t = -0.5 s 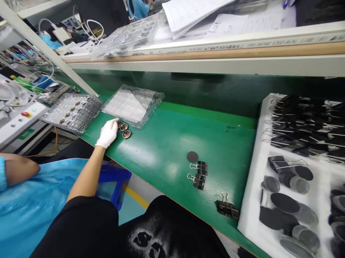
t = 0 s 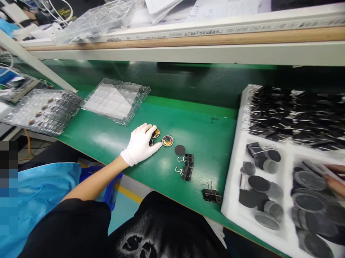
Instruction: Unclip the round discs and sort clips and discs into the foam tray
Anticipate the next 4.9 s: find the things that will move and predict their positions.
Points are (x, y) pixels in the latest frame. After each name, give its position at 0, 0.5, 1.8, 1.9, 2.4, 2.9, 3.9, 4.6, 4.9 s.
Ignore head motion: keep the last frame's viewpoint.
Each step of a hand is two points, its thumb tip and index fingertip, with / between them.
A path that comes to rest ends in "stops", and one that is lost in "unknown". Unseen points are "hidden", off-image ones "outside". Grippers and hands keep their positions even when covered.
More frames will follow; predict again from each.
round black and orange part: (168, 140) (187, 132) (197, 124) (196, 123) (196, 123) (193, 124) (200, 124) (196, 123) (194, 123)
round black and orange part: (155, 133) hidden (164, 121) stops
round black and orange part: (126, 120) (154, 116) stops
round black and orange part: (150, 142) hidden (157, 129) stops
black binder clip: (189, 160) (189, 160) (189, 160) (189, 160) (210, 131) (211, 122) (210, 125) (199, 118) (196, 112)
black binder clip: (187, 173) (187, 173) (187, 173) (187, 173) (187, 173) (187, 173) (187, 173) (187, 173) (193, 166)
dark grey round pad: hidden (314, 143) (197, 122) (197, 121) (196, 122) (193, 122) (201, 123) (196, 122) (195, 122)
left hand: (160, 143)/(156, 128) (190, 137)/(182, 127) (200, 122)/(197, 117) (199, 121)/(196, 116) (202, 126)/(199, 115) (196, 131)/(193, 113) (204, 128)/(197, 120) (203, 120)/(193, 112) (191, 123)/(199, 119)

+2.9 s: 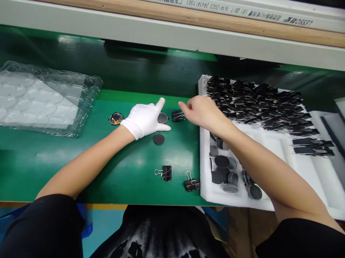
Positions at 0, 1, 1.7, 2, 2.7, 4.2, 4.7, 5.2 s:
round black and orange part: (162, 119) (169, 119) (165, 118) (163, 118) (163, 115) (188, 124) outside (308, 151)
black binder clip: (178, 115) (177, 117) (167, 112) (162, 107) (157, 115) (177, 123) (313, 153) (286, 148)
black binder clip: (167, 173) (167, 173) (167, 173) (170, 164) (176, 118) (199, 127) outside (325, 153)
dark grey round pad: (162, 118) (169, 117) (165, 117) (163, 117) (163, 114) (192, 123) outside (309, 150)
left hand: (167, 127)/(160, 108) (173, 122)/(165, 114) (171, 115)/(160, 107) (160, 120)/(167, 114) (163, 121)/(156, 112) (182, 119)/(174, 126) (182, 136)/(180, 126) (163, 136)/(164, 128)
right hand: (175, 104)/(183, 113) (176, 89)/(175, 91) (159, 146)/(154, 144) (177, 167)/(174, 169) (171, 87)/(174, 87) (189, 132)/(184, 122) outside/(332, 154) (321, 157)/(317, 147)

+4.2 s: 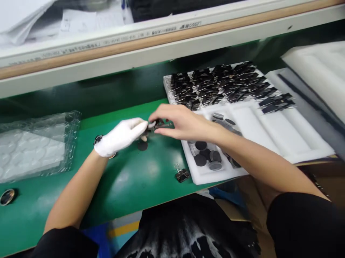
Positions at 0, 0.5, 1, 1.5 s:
round black and orange part: (157, 125) (294, 105) (276, 110) hidden
black binder clip: (150, 128) (277, 111) (266, 113) hidden
black binder clip: (166, 125) (310, 103) (288, 106) hidden
dark grey round pad: (157, 124) (295, 104) (277, 109) hidden
left hand: (147, 124)/(149, 131) (156, 137)/(156, 128) (141, 143)/(143, 135) (241, 232)/(240, 252)
right hand: (152, 133)/(148, 126) (295, 111)/(282, 107) (288, 111)/(282, 104) (313, 227)/(318, 226)

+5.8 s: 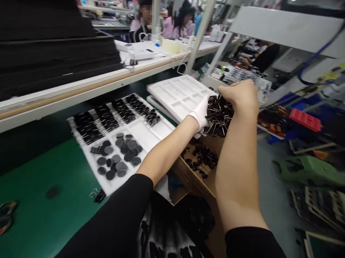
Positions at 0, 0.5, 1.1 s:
bunch of black binder clips: (218, 116) (89, 143) (45, 181)
left hand: (211, 95)/(225, 99) (68, 120)/(88, 117) (26, 164)/(48, 156)
right hand: (213, 88)/(217, 91) (73, 117)/(79, 117) (44, 165)/(48, 160)

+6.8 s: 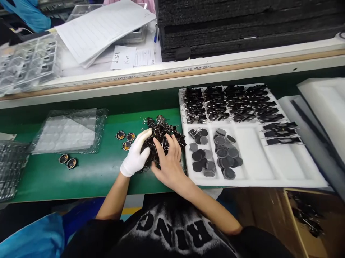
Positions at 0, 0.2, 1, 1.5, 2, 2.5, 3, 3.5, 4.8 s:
round black and orange part: (130, 137) (130, 137) (130, 137) (130, 137) (131, 137) (130, 134) (131, 132) (182, 150) (190, 173)
dark grey round pad: hidden hidden hidden hidden hidden (204, 154) (209, 152) (202, 158) (189, 169)
left hand: (149, 147)/(153, 131) (144, 144)/(150, 130) (160, 122)/(159, 125) (139, 115)/(141, 114) (132, 141)/(130, 134) (134, 137)/(131, 130) (131, 132)/(132, 127) (179, 147)/(176, 137) (188, 173)/(190, 166)
right hand: (156, 159)/(154, 138) (160, 166)/(158, 144) (162, 117)/(158, 114) (164, 118)/(164, 119) (171, 113)/(168, 106) (204, 154)/(204, 149) (208, 152)/(204, 147) (204, 169)/(208, 168) (189, 175)/(187, 163)

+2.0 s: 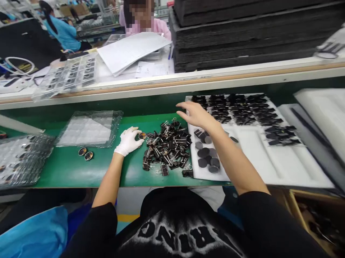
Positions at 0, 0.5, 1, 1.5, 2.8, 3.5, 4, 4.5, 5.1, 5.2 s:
round black and orange part: (142, 135) (142, 132) (143, 130) (190, 141) (197, 162) (200, 171) (201, 169) (209, 162) (213, 162) (216, 157)
dark grey round pad: hidden (210, 152) (214, 148) (207, 146) (196, 161) (199, 169) (199, 167) (206, 161) (210, 161) (212, 156)
black binder clip: hidden hidden hidden hidden hidden (155, 135) (168, 144) (180, 149) (195, 154) (193, 157)
left hand: (143, 139)/(141, 133) (145, 136)/(142, 130) (143, 131)/(144, 126) (188, 139)/(184, 133) (195, 163)/(196, 158) (157, 132)/(149, 137) (167, 142)/(154, 144) unknown
right hand: (180, 114)/(177, 108) (209, 151)/(209, 148) (213, 148)/(210, 144) (210, 157)/(212, 151) (196, 165)/(194, 156) (200, 170)/(199, 168) (200, 169)/(195, 163) (207, 163)/(201, 158) (212, 160)/(205, 157) (213, 156)/(207, 155)

